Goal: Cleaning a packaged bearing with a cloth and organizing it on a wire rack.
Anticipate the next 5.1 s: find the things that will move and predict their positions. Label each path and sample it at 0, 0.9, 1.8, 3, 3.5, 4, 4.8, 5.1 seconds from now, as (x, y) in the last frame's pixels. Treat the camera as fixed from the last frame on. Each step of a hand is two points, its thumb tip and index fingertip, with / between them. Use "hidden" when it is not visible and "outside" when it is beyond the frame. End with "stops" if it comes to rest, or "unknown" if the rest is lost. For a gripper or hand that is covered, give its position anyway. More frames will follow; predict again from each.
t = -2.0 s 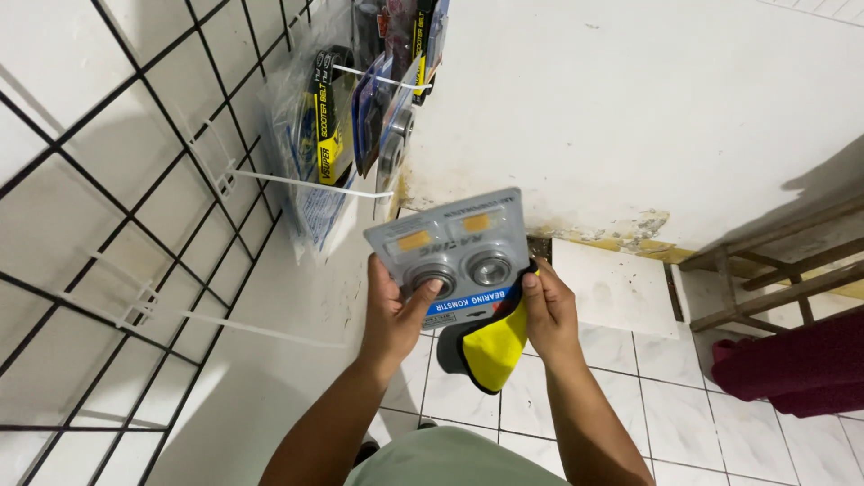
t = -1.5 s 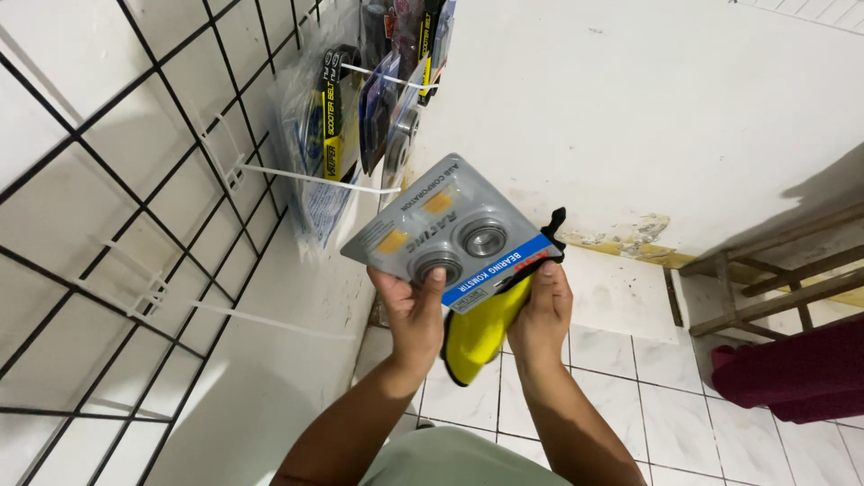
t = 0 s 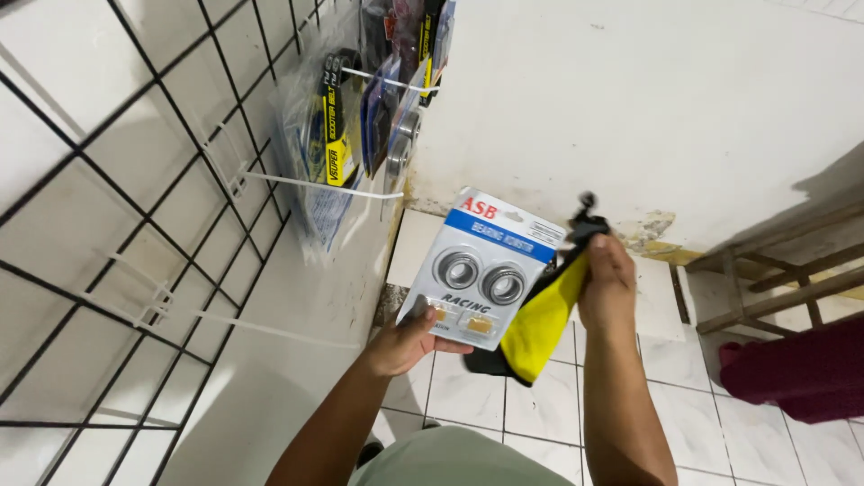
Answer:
ASB bearing blister pack: (482, 273) (484, 256) (469, 232) (398, 336) (425, 313) (452, 289) (510, 222) (514, 177)
yellow and gray cloth: (543, 313) (496, 261) (496, 298) (483, 160) (370, 123) stops
left hand: (434, 310)/(459, 293) (463, 310)/(481, 291) (389, 275)/(458, 260) (334, 360)/(376, 333) unknown
right hand: (603, 234)/(587, 239) (497, 276)/(493, 256) (476, 313)/(483, 291) (530, 129)/(518, 144) (495, 61)/(480, 48) (483, 332)/(475, 297) (533, 273)/(538, 235) (534, 232)/(535, 192)

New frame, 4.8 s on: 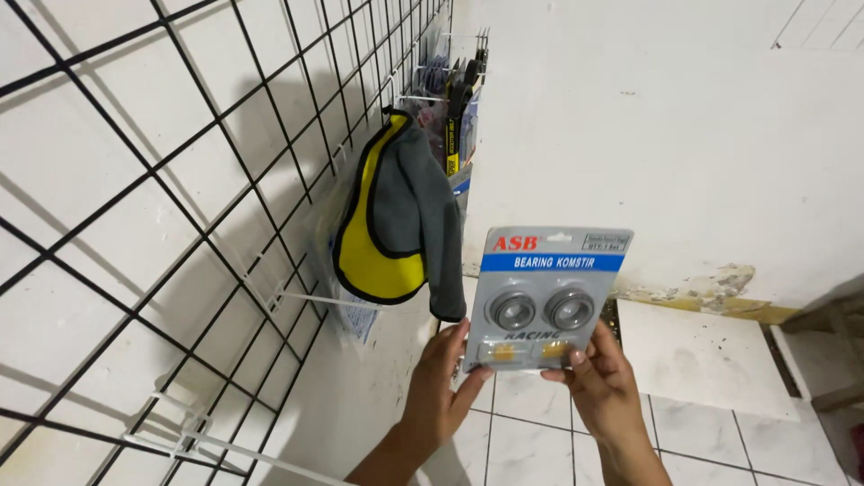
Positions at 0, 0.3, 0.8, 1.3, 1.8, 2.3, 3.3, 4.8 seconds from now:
ASB bearing blister pack: (543, 301) (539, 260) (571, 178) (641, 81) outside outside outside outside
left hand: (489, 373)/(469, 323) (481, 341)/(459, 290) (526, 269)/(497, 214) (608, 173)/(592, 114) (641, 73)/outside outside outside outside
right hand: (576, 352)/(575, 309) (568, 311)/(564, 269) (597, 226)/(586, 189) (663, 132)/(644, 97) (689, 32)/outside outside outside outside

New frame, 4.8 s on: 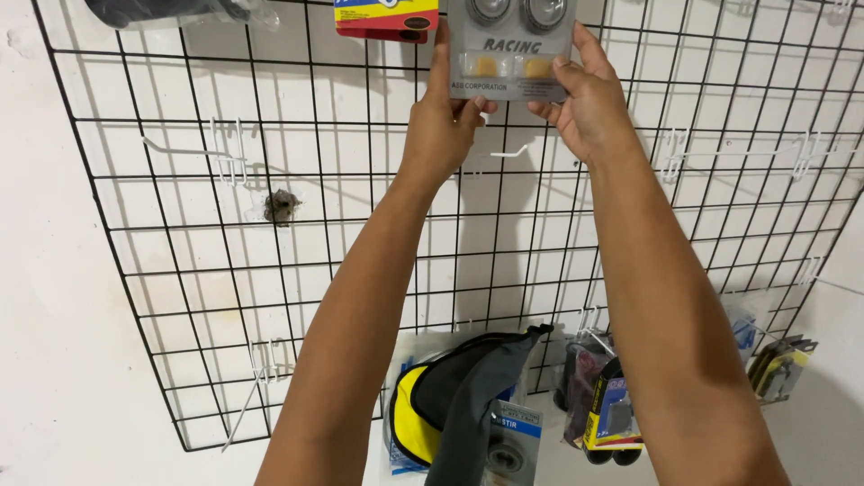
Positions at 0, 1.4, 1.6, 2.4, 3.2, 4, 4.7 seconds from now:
yellow and gray cloth: (456, 400) (456, 400) (456, 400) (465, 346) (542, 480) outside outside
ASB bearing blister pack: (508, 447) (508, 447) (508, 447) (508, 447) (508, 447) (510, 432) (424, 453)
left hand: (477, 101)/(438, 29) (376, 400)/(389, 364) (413, 475)/(410, 453) (468, 450)/(476, 435) (420, 480)/(424, 462) (443, 484)/(450, 457) outside
right hand: (560, 60)/(565, 20) (728, 298)/(737, 301) (617, 401)/(604, 381) (516, 345)/(509, 343) (560, 455)/(554, 432) (593, 479)/(583, 484) outside

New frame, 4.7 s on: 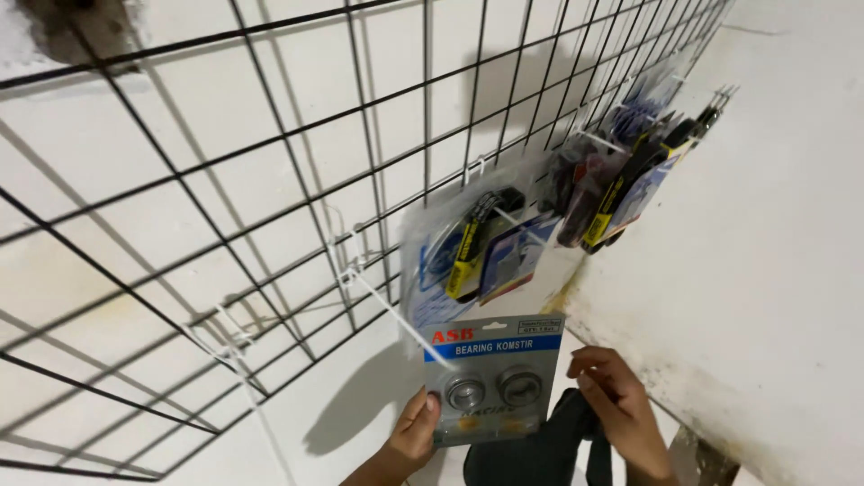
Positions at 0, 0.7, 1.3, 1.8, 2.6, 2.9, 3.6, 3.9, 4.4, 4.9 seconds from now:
yellow and gray cloth: (537, 452) outside outside outside outside outside outside outside outside outside
ASB bearing blister pack: (493, 382) (413, 393) (376, 413) (389, 420) (328, 467) (339, 481) (299, 455) (277, 452) (326, 417) (338, 419)
left hand: (442, 414)/(443, 393) (381, 392)/(408, 381) (370, 383)/(408, 393) (372, 405)/(394, 401) (350, 423)/(389, 428) (362, 439)/(401, 444) (328, 425)/(375, 416) (321, 409)/(381, 411) (325, 400)/(365, 415) (337, 402)/(385, 409)
right hand: (588, 385)/(574, 366) outside outside outside/(342, 467) outside outside outside outside outside outside

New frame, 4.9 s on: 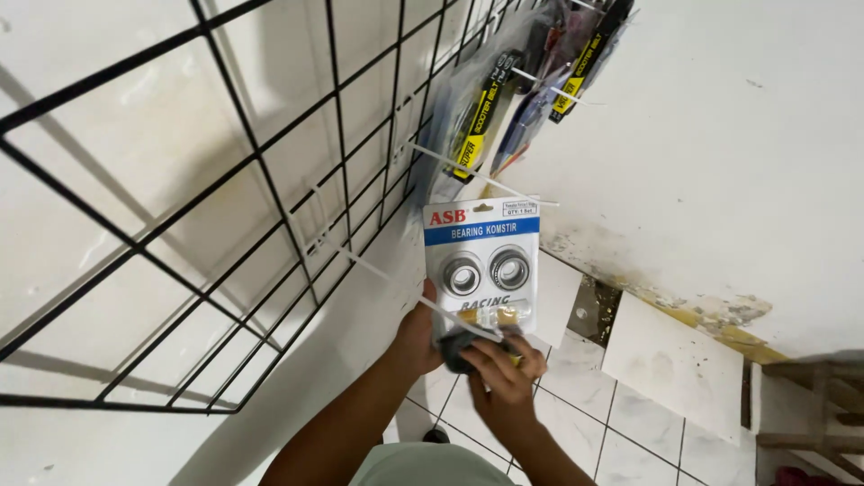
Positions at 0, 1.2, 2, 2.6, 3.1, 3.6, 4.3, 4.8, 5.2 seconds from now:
yellow and gray cloth: (467, 351) (492, 360) (487, 349) (592, 341) (539, 336) (573, 304) (585, 305) (509, 367) (582, 304)
ASB bearing blister pack: (483, 270) (495, 279) (515, 285) (497, 288) (510, 298) (524, 314) (528, 317) (512, 284) (534, 309)
left hand: (421, 284)/(456, 282) (433, 282)/(464, 281) (458, 293)/(492, 283) (443, 293)/(475, 282) (447, 289)/(503, 289) (464, 293)/(519, 315) (458, 293)/(522, 313) (443, 268)/(503, 275) (467, 291)/(522, 303)
right hand: (473, 366)/(466, 354) (509, 367)/(492, 352) (486, 377)/(464, 361) (596, 359)/(608, 340) (557, 348)/(561, 323) (583, 322)/(590, 296) (600, 324)/(604, 304) (548, 359)/(550, 335) (599, 323)/(605, 300)

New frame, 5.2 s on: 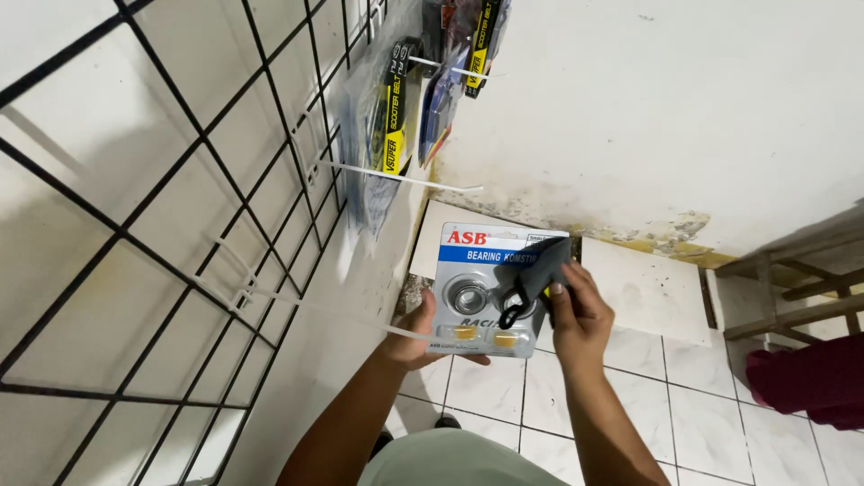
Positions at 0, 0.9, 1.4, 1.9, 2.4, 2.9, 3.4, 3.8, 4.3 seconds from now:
yellow and gray cloth: (536, 274) (510, 315) (474, 323) (487, 324) (530, 322) (492, 321) (498, 320) (491, 330) (515, 325)
ASB bearing blister pack: (493, 292) (478, 274) (480, 273) (477, 270) (493, 264) (497, 261) (491, 252) (473, 247) (471, 255)
left hand: (424, 292)/(481, 288) (409, 286)/(444, 268) (411, 279)/(451, 281) (405, 267)/(460, 270) (432, 259)/(499, 275) (428, 262)/(490, 275) (436, 271)/(477, 282) (413, 264)/(457, 244) (410, 265)/(454, 248)
right hand: (556, 287)/(556, 265) (488, 374)/(497, 321) (458, 361)/(458, 317) (500, 333)/(483, 316) (454, 341)/(447, 324) (476, 331)/(463, 319) (473, 356)/(456, 343) (479, 353)/(465, 337) (521, 349)/(510, 333)

